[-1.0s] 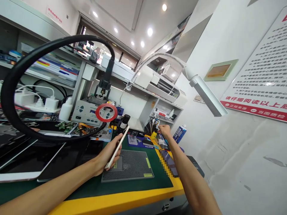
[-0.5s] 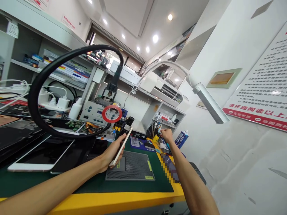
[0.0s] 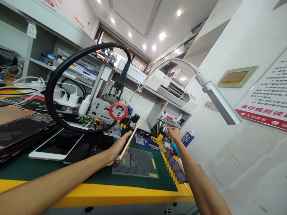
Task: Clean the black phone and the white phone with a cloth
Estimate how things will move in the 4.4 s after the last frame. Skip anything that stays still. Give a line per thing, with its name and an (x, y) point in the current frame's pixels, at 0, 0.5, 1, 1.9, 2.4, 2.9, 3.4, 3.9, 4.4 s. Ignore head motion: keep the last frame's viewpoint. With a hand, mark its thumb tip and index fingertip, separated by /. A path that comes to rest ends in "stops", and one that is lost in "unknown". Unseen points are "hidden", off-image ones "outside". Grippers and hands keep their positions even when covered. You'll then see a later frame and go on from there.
small white cloth: (167, 130) (143, 124) (123, 139) (135, 129) (125, 142) (134, 133) (138, 131) (123, 142) (130, 136)
right hand: (168, 127)/(168, 127) (144, 121)/(143, 122) (124, 142)/(122, 142) (137, 128)/(136, 128) (125, 146)/(123, 144) (135, 133)/(134, 133) (139, 131)/(138, 131) (124, 145)/(124, 143) (132, 136)/(131, 136)

